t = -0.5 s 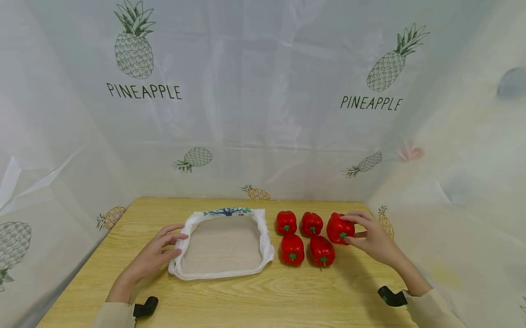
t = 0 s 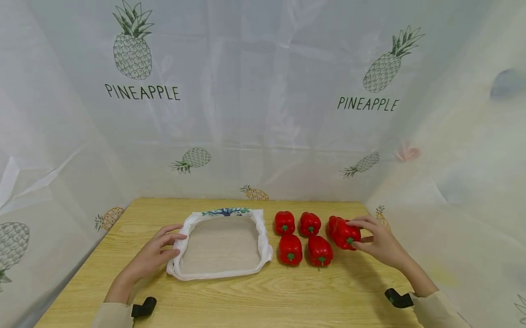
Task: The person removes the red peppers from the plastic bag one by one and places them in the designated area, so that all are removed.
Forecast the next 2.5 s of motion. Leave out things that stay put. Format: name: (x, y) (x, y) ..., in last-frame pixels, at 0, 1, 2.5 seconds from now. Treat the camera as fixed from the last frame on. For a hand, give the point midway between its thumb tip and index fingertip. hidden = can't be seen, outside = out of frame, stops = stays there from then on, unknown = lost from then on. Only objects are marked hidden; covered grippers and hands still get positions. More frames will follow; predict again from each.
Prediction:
red bell pepper: (346, 234) (348, 244) (347, 253)
right hand: (353, 238) (354, 248) (352, 256)

